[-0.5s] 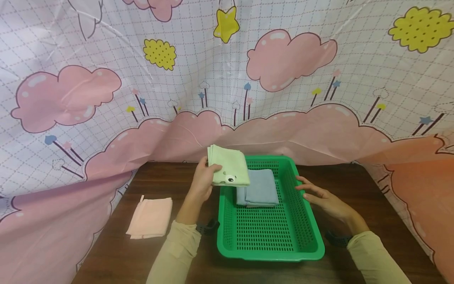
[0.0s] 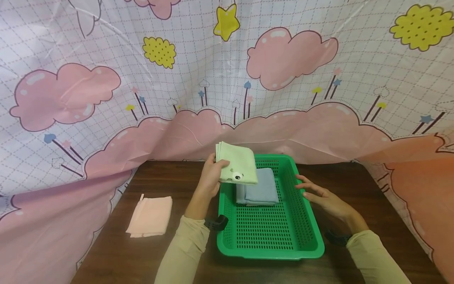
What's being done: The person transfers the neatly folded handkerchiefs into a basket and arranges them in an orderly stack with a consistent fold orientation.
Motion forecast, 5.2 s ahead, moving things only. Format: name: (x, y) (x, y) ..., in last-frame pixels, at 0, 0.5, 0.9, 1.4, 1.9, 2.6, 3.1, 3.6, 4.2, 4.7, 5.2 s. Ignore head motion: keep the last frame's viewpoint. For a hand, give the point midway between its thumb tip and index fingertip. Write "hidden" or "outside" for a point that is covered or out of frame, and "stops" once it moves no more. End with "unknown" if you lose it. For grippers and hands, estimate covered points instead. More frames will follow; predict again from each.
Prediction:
light green folded handkerchief with cartoon face: (237, 163) (244, 163) (251, 164) (256, 163) (262, 162) (264, 167) (264, 171) (262, 173) (261, 175) (259, 178) (258, 178)
left hand: (229, 155) (238, 155) (242, 155) (248, 154) (252, 154) (254, 159) (253, 163) (249, 165) (250, 167) (246, 168) (246, 170)

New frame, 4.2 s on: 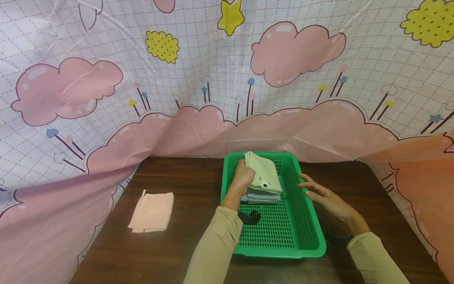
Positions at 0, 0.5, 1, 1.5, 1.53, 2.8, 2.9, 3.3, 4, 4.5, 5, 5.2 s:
left hand: (253, 165) (248, 166) (248, 168) (247, 167) (247, 167) (262, 156) (262, 156) (258, 155) (249, 150) (239, 151) (226, 154) (219, 155)

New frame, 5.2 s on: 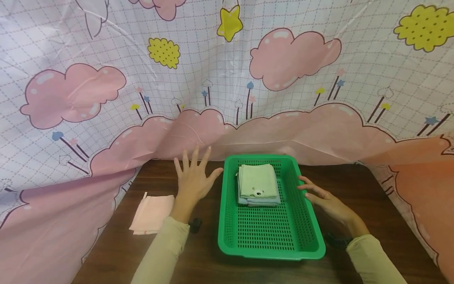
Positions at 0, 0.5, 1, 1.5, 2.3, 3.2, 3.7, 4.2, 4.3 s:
left hand: (219, 157) (201, 160) (181, 167) (166, 176) (159, 193) (157, 206) (160, 210) (156, 208) (156, 207)

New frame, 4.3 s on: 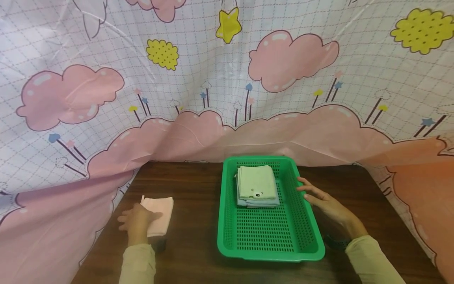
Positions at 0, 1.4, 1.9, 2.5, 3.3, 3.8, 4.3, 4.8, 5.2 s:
pale pink folded handkerchief: (154, 215) (157, 212) (159, 205) (162, 191) (173, 182) (183, 177) (187, 172) (196, 168) (199, 166)
left hand: (154, 209) (156, 208) (156, 196) (157, 181) (167, 172) (176, 169) (180, 163) (187, 159) (193, 157)

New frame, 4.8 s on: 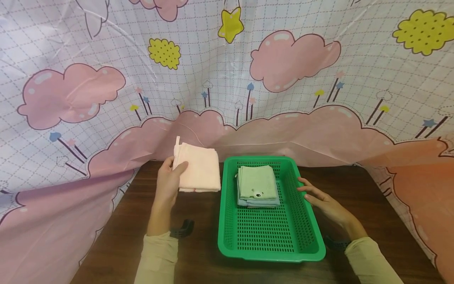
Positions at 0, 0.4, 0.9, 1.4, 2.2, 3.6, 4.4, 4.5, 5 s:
pale pink folded handkerchief: (198, 167) (203, 165) (218, 166) (230, 166) (246, 168) (259, 166) (262, 173) stops
left hand: (188, 159) (194, 156) (209, 156) (222, 156) (236, 157) (251, 157) (251, 162) stops

